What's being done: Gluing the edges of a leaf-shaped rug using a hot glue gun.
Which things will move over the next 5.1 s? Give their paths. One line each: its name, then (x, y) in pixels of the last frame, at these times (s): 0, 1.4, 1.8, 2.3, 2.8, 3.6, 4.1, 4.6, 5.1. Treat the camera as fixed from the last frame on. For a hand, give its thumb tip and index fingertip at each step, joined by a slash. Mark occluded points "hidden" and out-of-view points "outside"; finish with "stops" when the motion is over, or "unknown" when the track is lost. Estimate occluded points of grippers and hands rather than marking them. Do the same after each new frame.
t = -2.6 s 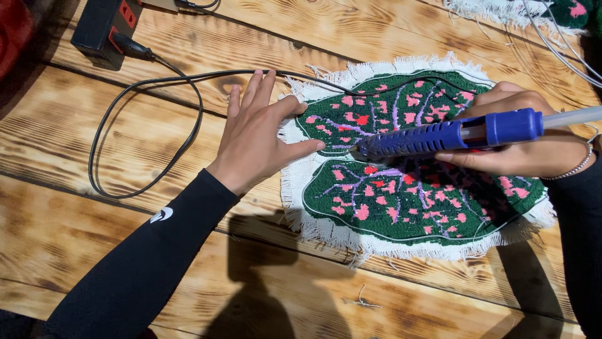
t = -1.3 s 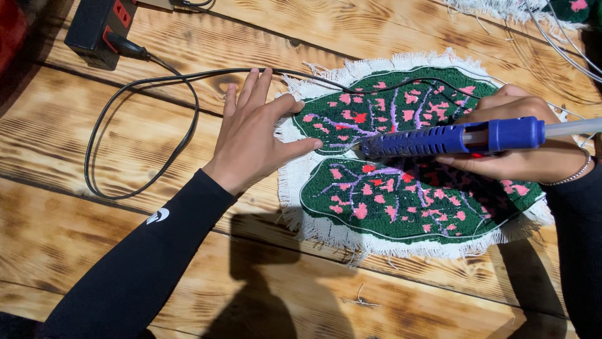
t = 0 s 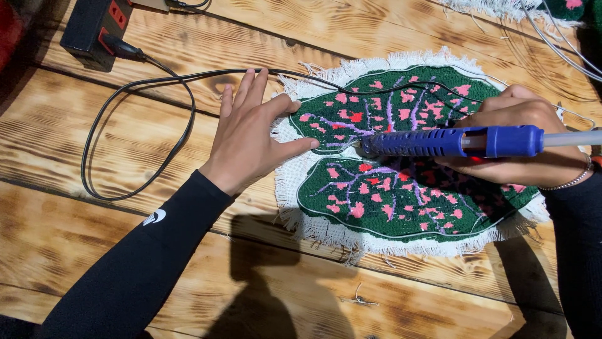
blue hot glue gun: (453, 142) (457, 149) (460, 150) (459, 159) (449, 169) (458, 185) (449, 195) (443, 196) (441, 195)
right hand: (449, 171)/(459, 140) (454, 177)/(469, 140) (456, 176)/(474, 142) (468, 182)/(481, 149) (459, 190)/(473, 155) (474, 205)/(471, 164) (466, 210)/(474, 183) (466, 205)/(468, 184) (465, 203)/(467, 182)

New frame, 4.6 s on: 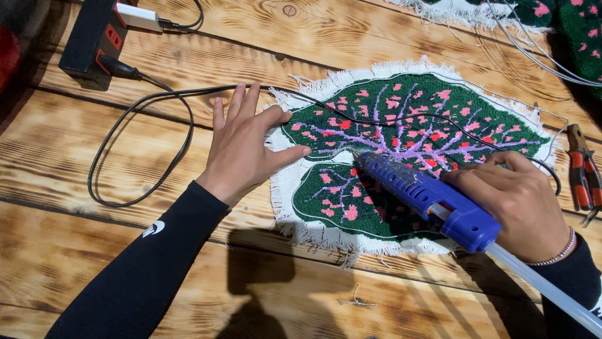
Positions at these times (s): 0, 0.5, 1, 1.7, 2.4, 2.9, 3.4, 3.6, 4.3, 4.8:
blue hot glue gun: (427, 194) (425, 193) (420, 190) (413, 189) (412, 193) (408, 196) (415, 190) (419, 187) (448, 161) (438, 162)
right hand: (449, 201)/(450, 181) (448, 200)/(449, 179) (442, 196)/(444, 177) (430, 197)/(436, 178) (424, 203)/(433, 180) (422, 203)/(428, 182) (436, 196)/(437, 177) (436, 192)/(440, 175) (444, 189)/(458, 171) (439, 190)/(447, 167)

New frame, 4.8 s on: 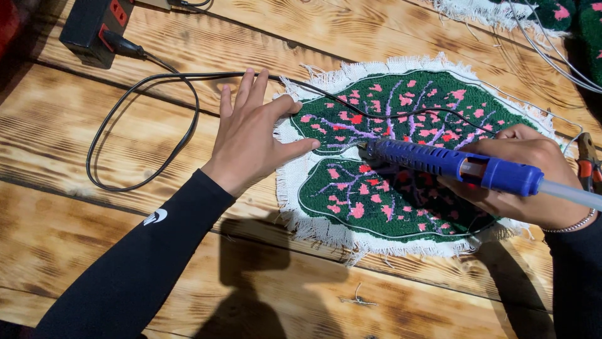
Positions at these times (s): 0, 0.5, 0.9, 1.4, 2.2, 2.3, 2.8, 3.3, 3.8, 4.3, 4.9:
blue hot glue gun: (451, 163) (454, 165) (467, 162) (461, 160) (464, 161) (469, 160) (464, 159) (473, 156) (468, 156) (465, 154) (460, 155)
right hand: (451, 191)/(461, 169) (453, 192)/(468, 166) (459, 186)/(474, 156) (454, 187)/(469, 168) (451, 189)/(467, 164) (459, 185)/(474, 158) (457, 184)/(474, 155) (463, 182)/(477, 158) (454, 186)/(477, 167) (450, 181)/(471, 162) (448, 183)/(470, 166)

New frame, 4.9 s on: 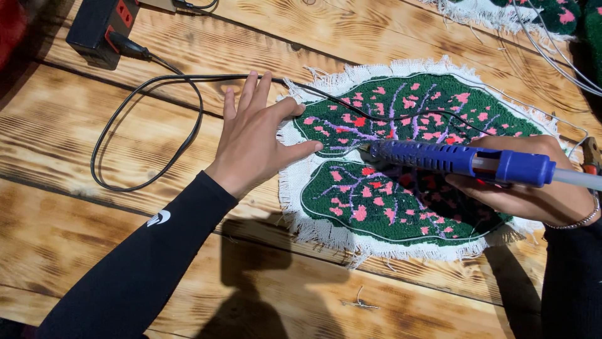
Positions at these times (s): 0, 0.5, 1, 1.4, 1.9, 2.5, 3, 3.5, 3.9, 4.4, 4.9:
blue hot glue gun: (463, 158) (466, 156) (469, 160) (467, 161) (473, 157) (466, 161) (471, 161) (475, 162) (479, 159) stops
right hand: (450, 186)/(473, 170) (450, 187)/(472, 168) (459, 187)/(473, 166) (454, 187)/(472, 168) (457, 185)/(478, 160) (452, 188)/(472, 171) (455, 190)/(474, 173) (463, 192)/(472, 175) (464, 188)/(486, 172) (466, 186)/(484, 169) (465, 187)/(485, 166)

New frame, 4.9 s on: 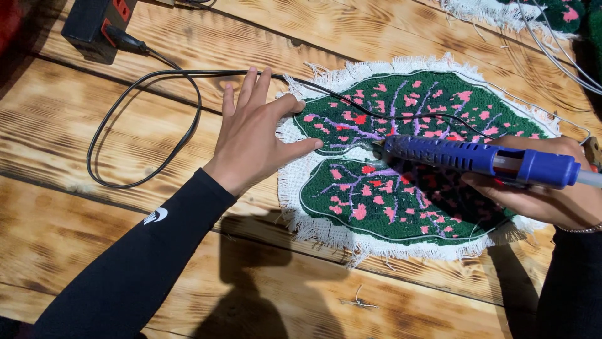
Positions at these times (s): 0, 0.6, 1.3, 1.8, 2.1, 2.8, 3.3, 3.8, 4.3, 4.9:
blue hot glue gun: (483, 158) (483, 156) (498, 147) (467, 139) (465, 142) (449, 156) (444, 158) (439, 159) (434, 159) (429, 160)
right hand: (465, 186)/(486, 164) (471, 186)/(487, 167) (478, 174)/(483, 149) (448, 169)/(464, 150) (450, 170)/(454, 144) (435, 183)/(455, 170) (429, 187)/(446, 163) (426, 187)/(446, 167) (429, 188)/(438, 163) (421, 187)/(439, 164)

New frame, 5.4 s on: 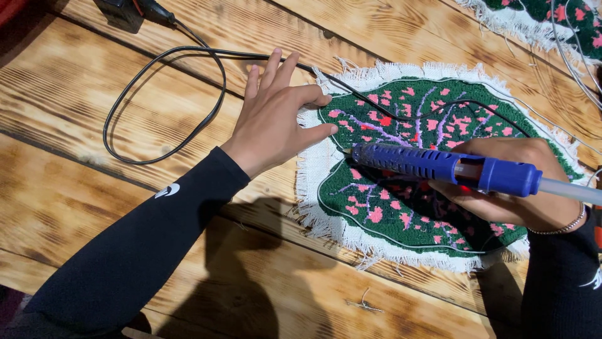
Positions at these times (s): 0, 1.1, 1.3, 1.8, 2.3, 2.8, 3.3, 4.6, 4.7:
blue hot glue gun: (447, 167) (457, 135) (454, 130) (458, 123) (457, 115) (458, 114) (462, 113) stops
right hand: (437, 193)/(456, 169) (447, 165)/(463, 157) (452, 166)/(459, 148) (450, 156)/(461, 140) (456, 149)/(468, 131) (455, 145)/(467, 124) (464, 147)/(479, 129) (468, 149)/(470, 132) (463, 148)/(469, 131)

